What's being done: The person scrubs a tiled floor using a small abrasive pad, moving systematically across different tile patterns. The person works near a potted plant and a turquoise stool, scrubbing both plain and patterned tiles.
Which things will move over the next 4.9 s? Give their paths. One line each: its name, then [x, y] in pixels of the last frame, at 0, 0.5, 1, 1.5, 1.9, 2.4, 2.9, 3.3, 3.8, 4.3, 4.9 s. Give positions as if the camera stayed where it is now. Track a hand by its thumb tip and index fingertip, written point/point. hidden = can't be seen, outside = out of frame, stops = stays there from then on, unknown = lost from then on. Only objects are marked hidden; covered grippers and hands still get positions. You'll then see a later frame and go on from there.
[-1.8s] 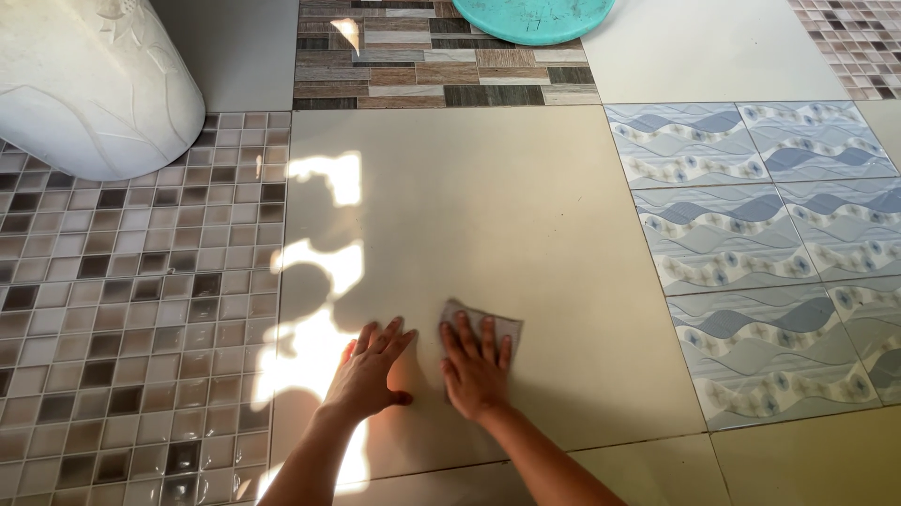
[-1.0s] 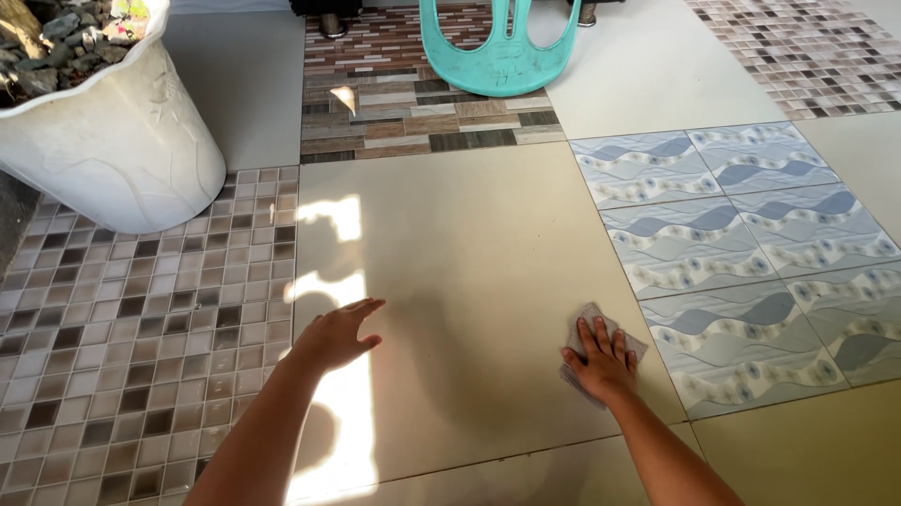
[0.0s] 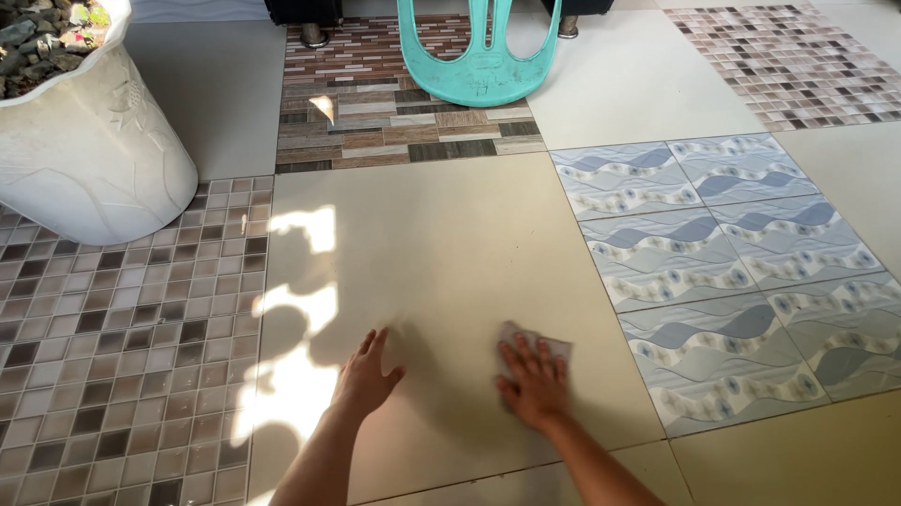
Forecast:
small gray abrasive pad: [534, 358] [603, 359] [431, 389] [495, 372] [652, 380] [446, 386] [475, 364] [638, 375] [545, 359] [364, 389] [539, 337]
left hand: [403, 371]/[383, 328] [397, 417]/[391, 356] [394, 416]/[417, 340] [398, 416]/[414, 346] [393, 450]/[405, 376] [374, 476]/[376, 385] [368, 482]/[381, 383] [367, 479]/[383, 388] [366, 483]/[381, 386] [369, 476]/[373, 380] [351, 491]/[389, 385]
right hand: [499, 380]/[506, 344] [564, 350]/[588, 327] [394, 426]/[393, 386] [462, 401]/[469, 364] [614, 369]/[637, 346] [410, 418]/[416, 379] [437, 390]/[447, 350] [598, 363]/[625, 339] [507, 363]/[524, 335] [337, 450]/[333, 391] [507, 353]/[515, 324]

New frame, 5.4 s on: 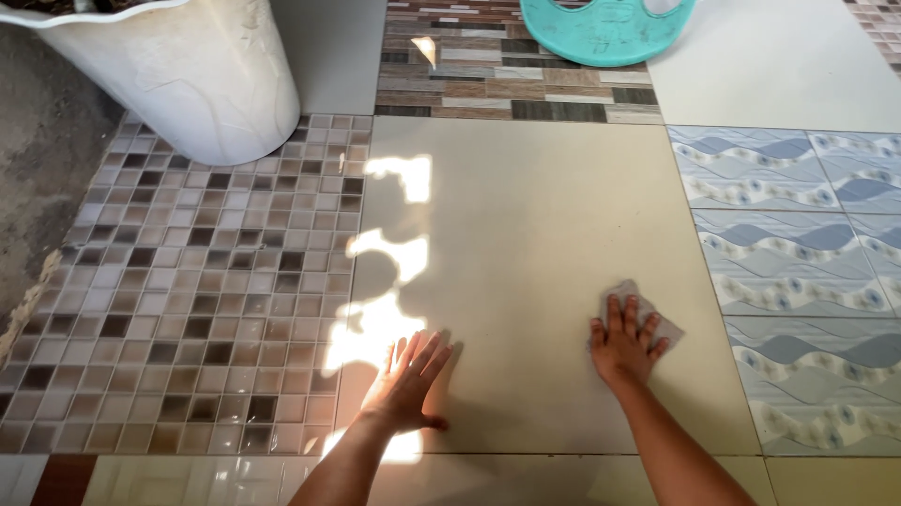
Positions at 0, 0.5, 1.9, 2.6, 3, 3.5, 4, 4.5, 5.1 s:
small gray abrasive pad: [633, 323] [385, 387] [531, 332] [336, 330] [436, 288] [551, 300] [406, 307] [336, 326] [587, 331]
left hand: [443, 434]/[446, 347] [379, 359]/[380, 321] [557, 361]/[553, 319] [367, 344]/[335, 320] [465, 299]/[450, 270] [578, 325]/[577, 297] [441, 322]/[423, 289] [380, 322]/[347, 301] [620, 359]/[608, 323]
right hand: [594, 322]/[615, 299] [350, 442]/[340, 408] [552, 335]/[556, 317] [566, 330]/[586, 303] [566, 328]/[585, 298] [581, 325]/[593, 304] [587, 328]/[597, 307] [651, 359]/[665, 333] [656, 357]/[671, 332]

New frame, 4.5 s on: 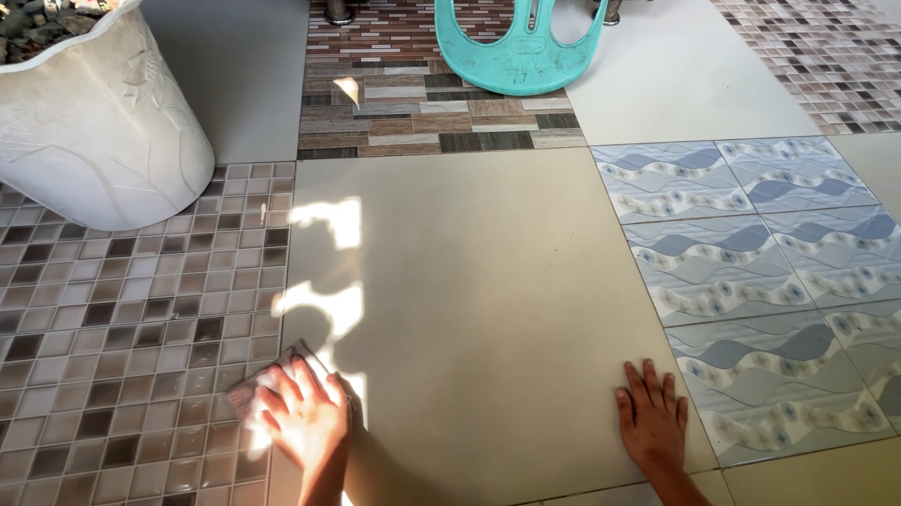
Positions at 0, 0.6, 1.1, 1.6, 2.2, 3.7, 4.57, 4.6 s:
small gray abrasive pad: [283, 389] [551, 370] [410, 377] [291, 424] [513, 389] [477, 362] [645, 343] [662, 344]
left hand: [333, 380]/[296, 360] [585, 398]/[571, 360] [442, 395]/[426, 358] [344, 411]/[300, 393] [547, 414]/[534, 375] [509, 380]/[495, 347] [518, 425]/[492, 332] [517, 426]/[492, 331]
right hand: [616, 392]/[627, 364] [620, 390]/[633, 362] [606, 393]/[620, 366] [547, 408]/[553, 375] [551, 414]/[550, 375] [556, 413]/[558, 377] [619, 355]/[641, 330] [636, 354]/[662, 331]

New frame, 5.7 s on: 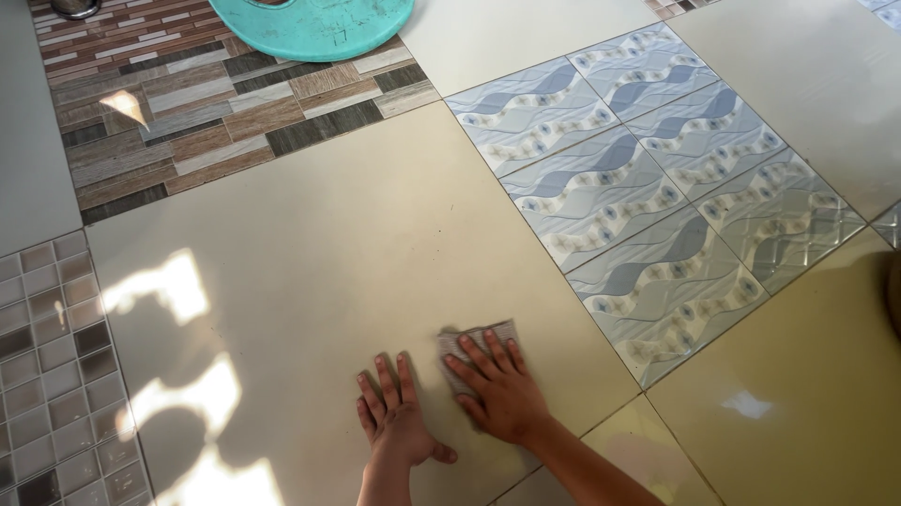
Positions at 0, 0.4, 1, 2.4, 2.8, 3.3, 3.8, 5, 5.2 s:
small gray abrasive pad: [481, 357] [608, 335] [444, 426] [428, 343] [395, 359] [392, 346] [524, 246] [482, 222] [520, 212]
left hand: [455, 464]/[396, 355] [452, 458]/[395, 352] [405, 417]/[405, 361] [425, 438]/[350, 349] [425, 437]/[348, 348] [424, 439]/[349, 346] [428, 445]/[363, 344] [426, 444]/[356, 343] [424, 443]/[353, 343]
right hand: [463, 398]/[453, 357] [576, 349]/[587, 316] [413, 476]/[406, 431] [398, 372]/[394, 334] [380, 419]/[360, 368] [378, 396]/[365, 358] [498, 264]/[501, 233] [464, 240]/[460, 210] [502, 224]/[506, 197]

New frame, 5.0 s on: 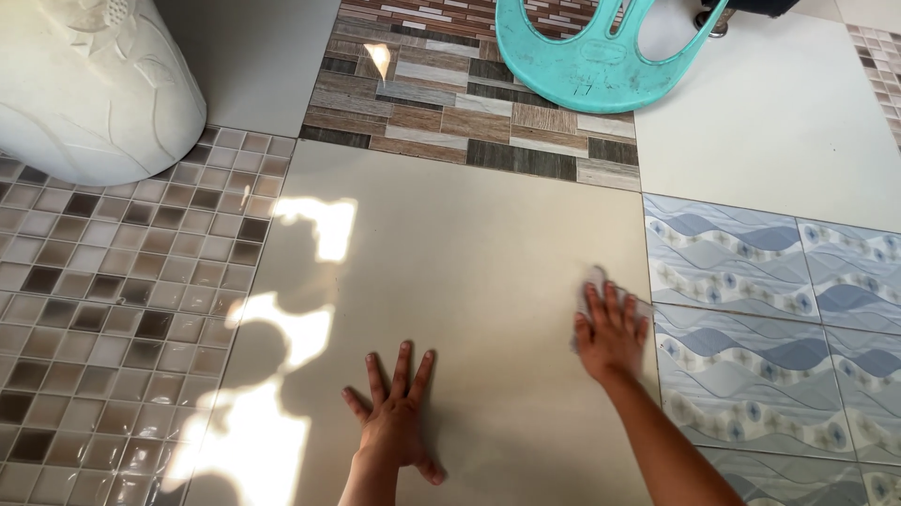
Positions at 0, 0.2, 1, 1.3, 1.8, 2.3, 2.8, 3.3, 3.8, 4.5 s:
small gray abrasive pad: [608, 309] [655, 323] [445, 305] [496, 268] [653, 287] [466, 327] [530, 338] [651, 336] [458, 282] [367, 336]
left hand: [434, 488]/[429, 353] [434, 486]/[427, 350] [429, 483]/[418, 348] [431, 482]/[425, 347] [432, 480]/[423, 345] [434, 479]/[418, 349] [420, 466]/[387, 360] [407, 442]/[341, 364] [359, 406]/[333, 367] [349, 400]/[328, 363]
right hand: [579, 316]/[592, 285] [628, 322]/[649, 298] [417, 331]/[410, 296] [467, 289]/[467, 257] [627, 282]/[649, 262] [432, 353]/[433, 314] [499, 363]/[503, 325] [616, 338]/[636, 311] [427, 310]/[425, 276] [357, 385]/[334, 348]

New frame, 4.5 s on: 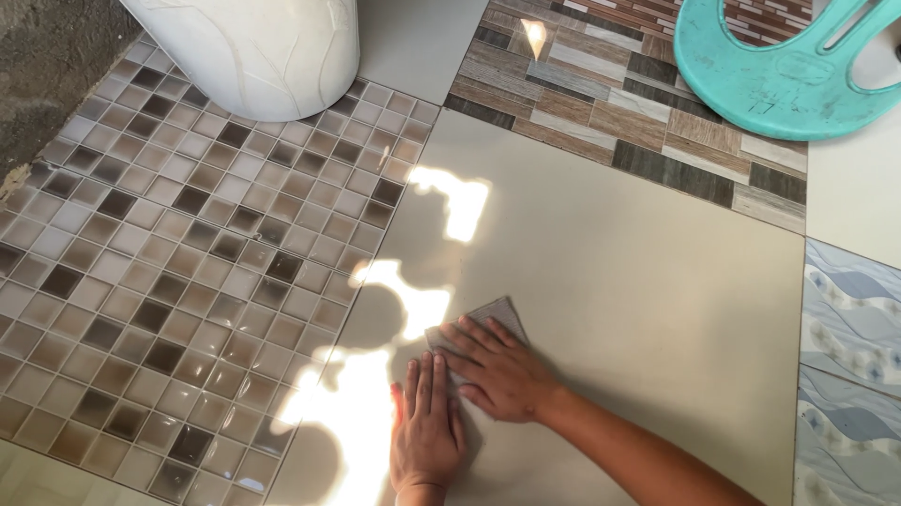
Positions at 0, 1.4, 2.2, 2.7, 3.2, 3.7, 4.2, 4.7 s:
small gray abrasive pad: [479, 339] [473, 341] [484, 207] [437, 352] [608, 316] [745, 377] [547, 336] [538, 388]
left hand: [452, 400]/[436, 357] [476, 404]/[429, 352] [468, 396]/[424, 356] [474, 402]/[422, 356] [469, 404]/[421, 356] [462, 404]/[424, 357] [463, 405]/[425, 357] [483, 480]/[430, 378]
right hand: [462, 387]/[444, 344] [469, 400]/[438, 377] [446, 225]/[446, 189] [430, 421]/[395, 376] [577, 339]/[574, 303] [709, 361]/[738, 340] [504, 349]/[513, 310] [500, 420]/[500, 372]

